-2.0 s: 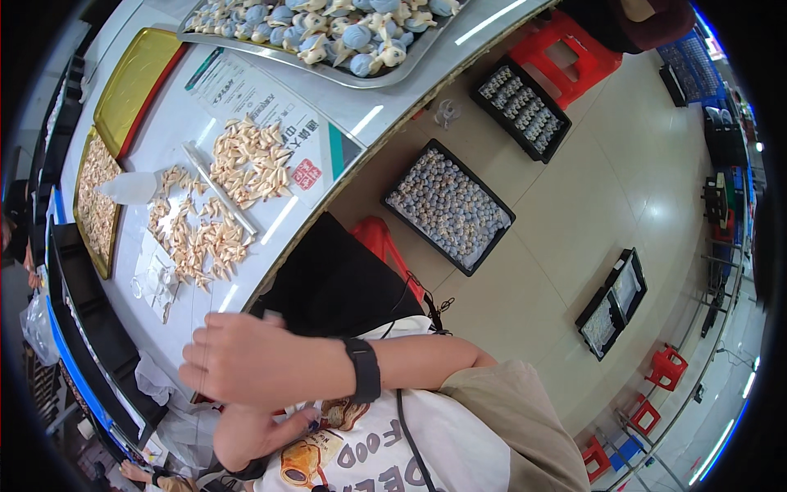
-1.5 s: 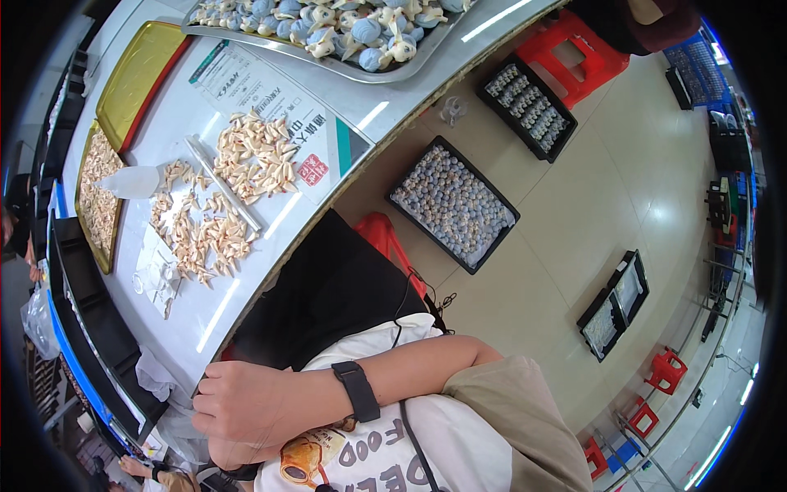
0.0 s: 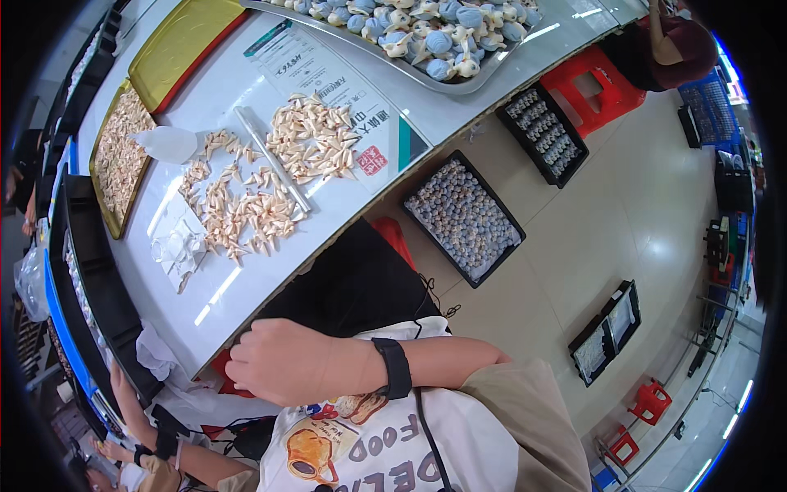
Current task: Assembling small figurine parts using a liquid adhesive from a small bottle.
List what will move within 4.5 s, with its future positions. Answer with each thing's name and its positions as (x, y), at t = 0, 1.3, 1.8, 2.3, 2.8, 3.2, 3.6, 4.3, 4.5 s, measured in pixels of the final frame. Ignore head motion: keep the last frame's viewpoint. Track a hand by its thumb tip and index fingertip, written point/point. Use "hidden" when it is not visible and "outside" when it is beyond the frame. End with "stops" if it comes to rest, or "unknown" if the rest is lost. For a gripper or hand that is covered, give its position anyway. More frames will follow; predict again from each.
blue-haired figurine head: hidden hidden hidden hidden hidden hidden (120, 365) (195, 336) (189, 311)
small cream pointed figurine ear: hidden hidden hidden (340, 134) (336, 112) (368, 94) (401, 121) (329, 131) (305, 119)
left hand: (113, 364)/(105, 346) (137, 366)/(125, 347) (144, 373)/(134, 356) (142, 375)/(132, 357) (141, 379)/(125, 359) (140, 377)/(127, 358) (126, 372)/(116, 360) (203, 352)/(192, 332) (196, 328)/(187, 307)
right hand: (245, 385)/(256, 375) (290, 319)/(290, 312) (381, 156)/(372, 122) (348, 143)/(337, 119) (351, 110)/(342, 98) (383, 101)/(373, 87) (406, 134)/(410, 110) (332, 142)/(330, 120) (307, 130)/(308, 108)

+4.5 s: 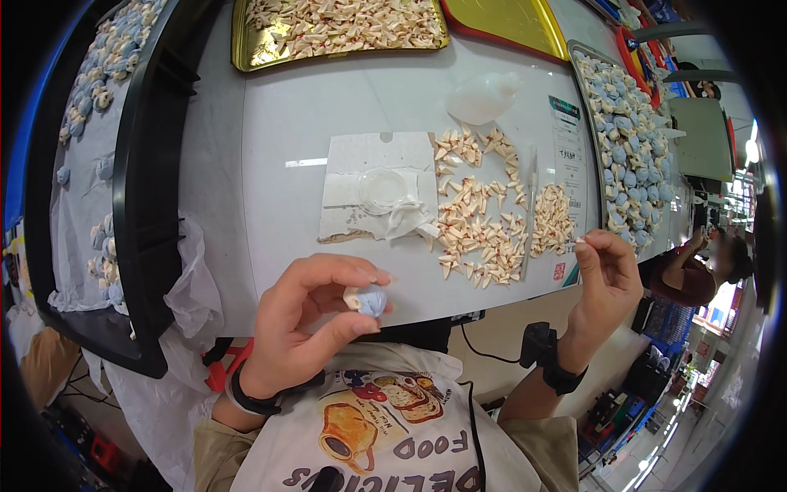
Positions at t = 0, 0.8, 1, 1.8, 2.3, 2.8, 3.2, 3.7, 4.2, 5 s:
small cream pointed figurine ear: (579, 240) (485, 179) (430, 191) (391, 187) (394, 181) (379, 317) (382, 317) (381, 301) stops
left hand: (374, 329)/(370, 295) (374, 335)/(371, 286) (372, 327)/(371, 287) (372, 320)/(386, 290) (380, 331)/(390, 284) (378, 334)/(376, 278) (382, 348)/(377, 294) (384, 331)/(376, 283) (378, 312)/(373, 268) (376, 306)/(381, 271)
right hand: (574, 246)/(588, 239) (490, 174)/(507, 168) (446, 190)/(448, 174) (409, 178)/(413, 157) (417, 174)/(415, 152) (385, 312)/(390, 297) (388, 313)/(392, 306) (396, 306)/(392, 297) (481, 248)/(472, 219) (525, 233)/(527, 206)

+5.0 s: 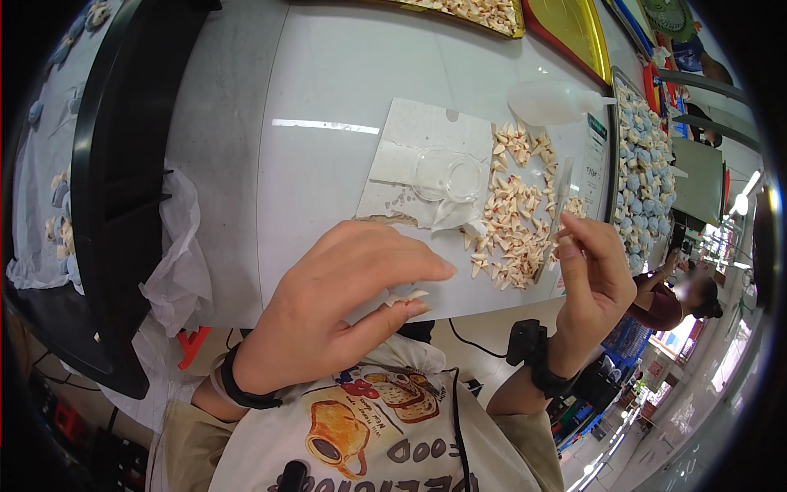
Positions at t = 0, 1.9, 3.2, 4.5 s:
blue-haired figurine head: (402, 294) (420, 302) (422, 292) (417, 289)
small cream pointed figurine ear: (559, 236) (484, 188) (478, 181) (458, 182)
left hand: (402, 302)/(424, 267) (430, 320)/(435, 285) (431, 319)/(433, 277) (425, 315)/(427, 272)
right hand: (557, 243)/(567, 218) (489, 192)/(498, 182) (488, 180)/(499, 177) (468, 191)/(481, 180)

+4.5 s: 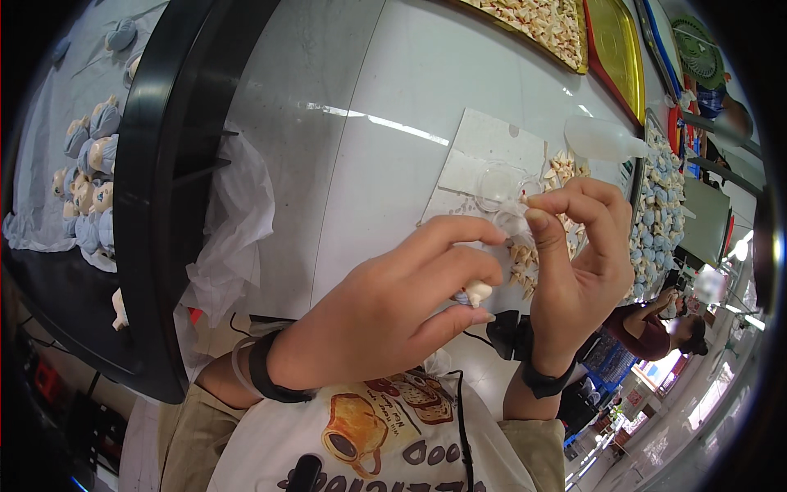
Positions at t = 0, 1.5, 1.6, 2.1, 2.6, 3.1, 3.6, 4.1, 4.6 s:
blue-haired figurine head: (472, 294) (495, 355) (493, 355) (490, 341) (511, 352) hidden hidden hidden hidden
small cream pointed figurine ear: (523, 200) (511, 359) (507, 359) (506, 340) hidden hidden hidden hidden hidden
left hand: (475, 319)/(484, 279) (493, 395)/(514, 328) (492, 394)/(512, 327) (493, 376)/(502, 307) (496, 364)/(490, 274) (307, 441)/(298, 414) (74, 153)/(70, 106) (118, 199)/(100, 155) (134, 273)/(143, 224)
right hand: (529, 210)/(544, 203) (499, 359)/(529, 359) (493, 360)/(524, 359) (492, 357)/(524, 342) (496, 353)/(539, 316) (655, 261)/(663, 239) (659, 234)/(675, 221) (662, 263)/(681, 250) (649, 280)/(664, 260)

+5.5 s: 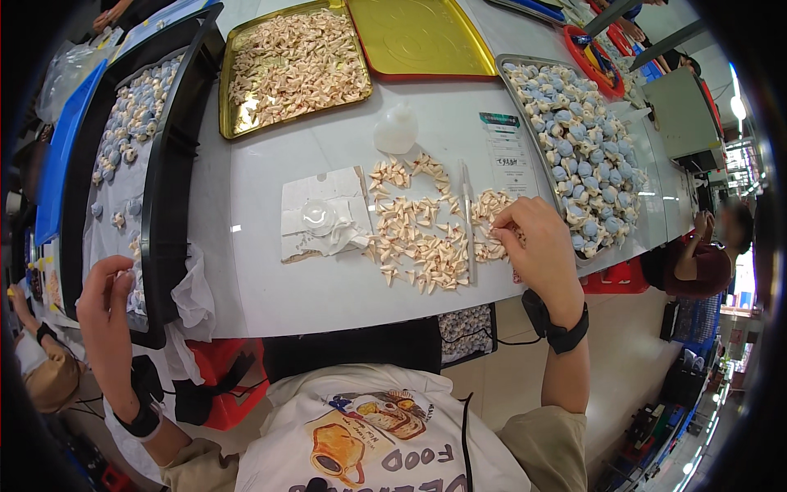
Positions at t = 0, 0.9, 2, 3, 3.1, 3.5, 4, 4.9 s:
blue-haired figurine head: (120, 278) (317, 302) (321, 295) (299, 291) (305, 295) (302, 295) (307, 287) (310, 288)
small cream pointed figurine ear: (494, 231) (441, 206) (339, 224) (315, 299) (316, 300) (314, 294) (318, 288) (323, 287)
left hand: (125, 283)/(129, 275) (328, 336)/(321, 316) (323, 322)/(328, 278) (305, 325)/(298, 278) (312, 332)/(301, 285) (313, 326)/(302, 286) (314, 307)/(306, 272) (322, 313)/(310, 275)
right hand: (504, 231)/(510, 227) (451, 203)/(451, 189) (354, 215)/(341, 205) (314, 302)/(317, 286) (316, 300)/(317, 291) (349, 284)/(350, 264) (451, 255)/(444, 239) (441, 253)/(443, 244)

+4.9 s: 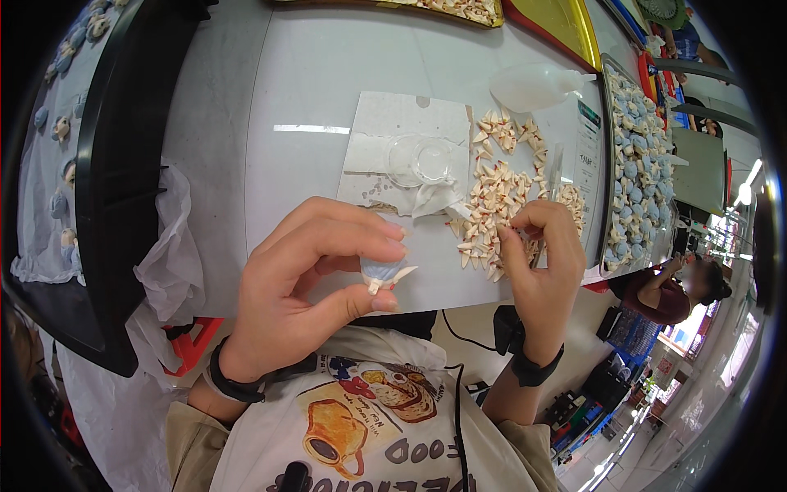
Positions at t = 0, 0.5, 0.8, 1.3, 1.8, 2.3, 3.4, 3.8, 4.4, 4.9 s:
blue-haired figurine head: (381, 269) (378, 267) (383, 276) (389, 265) (397, 292) (402, 288) (385, 288) (385, 284) (610, 230) (664, 213)
small cream pointed figurine ear: (405, 272) (396, 268) (396, 277) hidden hidden hidden (361, 289) (364, 285) hidden hidden
small cream pointed figurine ear: (508, 226) (545, 236) (540, 241) (527, 191) (452, 166) (436, 171) (405, 286) (404, 283) hidden hidden
left hand: (393, 306)/(390, 252) (400, 307)/(388, 252) (391, 300)/(386, 253) (402, 326)/(409, 296) (414, 337)/(417, 287) (416, 325)/(419, 281) (399, 331)/(398, 257) (399, 329)/(398, 257) (371, 323)/(342, 222) (371, 276)/(370, 244)
right hand: (510, 234)/(522, 227) (546, 241)/(555, 235) (544, 245)/(558, 227) (527, 197)/(539, 186) (472, 181)/(474, 161) (461, 185)/(459, 168) (408, 293)/(419, 281) (409, 299)/(417, 280) (363, 313)/(353, 266) (660, 211)/(668, 198)

